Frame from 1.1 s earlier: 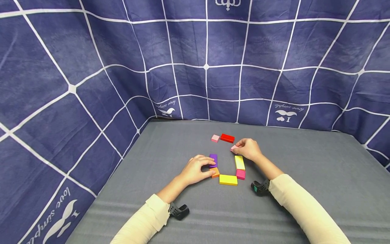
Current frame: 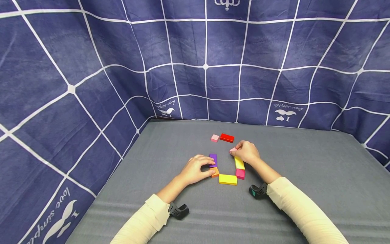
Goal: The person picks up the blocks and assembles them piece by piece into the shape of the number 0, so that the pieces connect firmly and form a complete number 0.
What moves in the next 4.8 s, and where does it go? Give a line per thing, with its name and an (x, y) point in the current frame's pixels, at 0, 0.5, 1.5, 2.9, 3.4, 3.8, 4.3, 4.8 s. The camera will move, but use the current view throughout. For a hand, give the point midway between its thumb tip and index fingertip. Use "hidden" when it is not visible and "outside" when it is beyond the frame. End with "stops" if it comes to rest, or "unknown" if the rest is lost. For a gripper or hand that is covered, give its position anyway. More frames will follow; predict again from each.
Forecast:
small light pink block: (215, 138) (215, 138) (215, 138) (216, 138) (216, 138) (215, 140) (213, 144) (215, 149)
left hand: (214, 170) (214, 170) (214, 170) (212, 138) (213, 138) (213, 140) (211, 145) (213, 149)

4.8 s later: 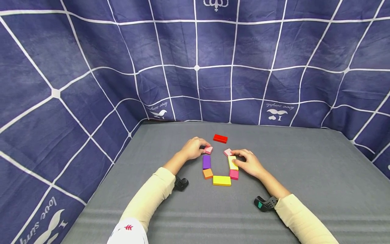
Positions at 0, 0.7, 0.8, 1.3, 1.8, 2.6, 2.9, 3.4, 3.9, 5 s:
left hand: (206, 150) (205, 153) (205, 153) (203, 151) (204, 156) (205, 159) stops
right hand: (231, 158) (231, 158) (231, 158) (231, 158) (231, 158) (232, 156) (232, 148) (223, 136) (218, 138) (216, 143)

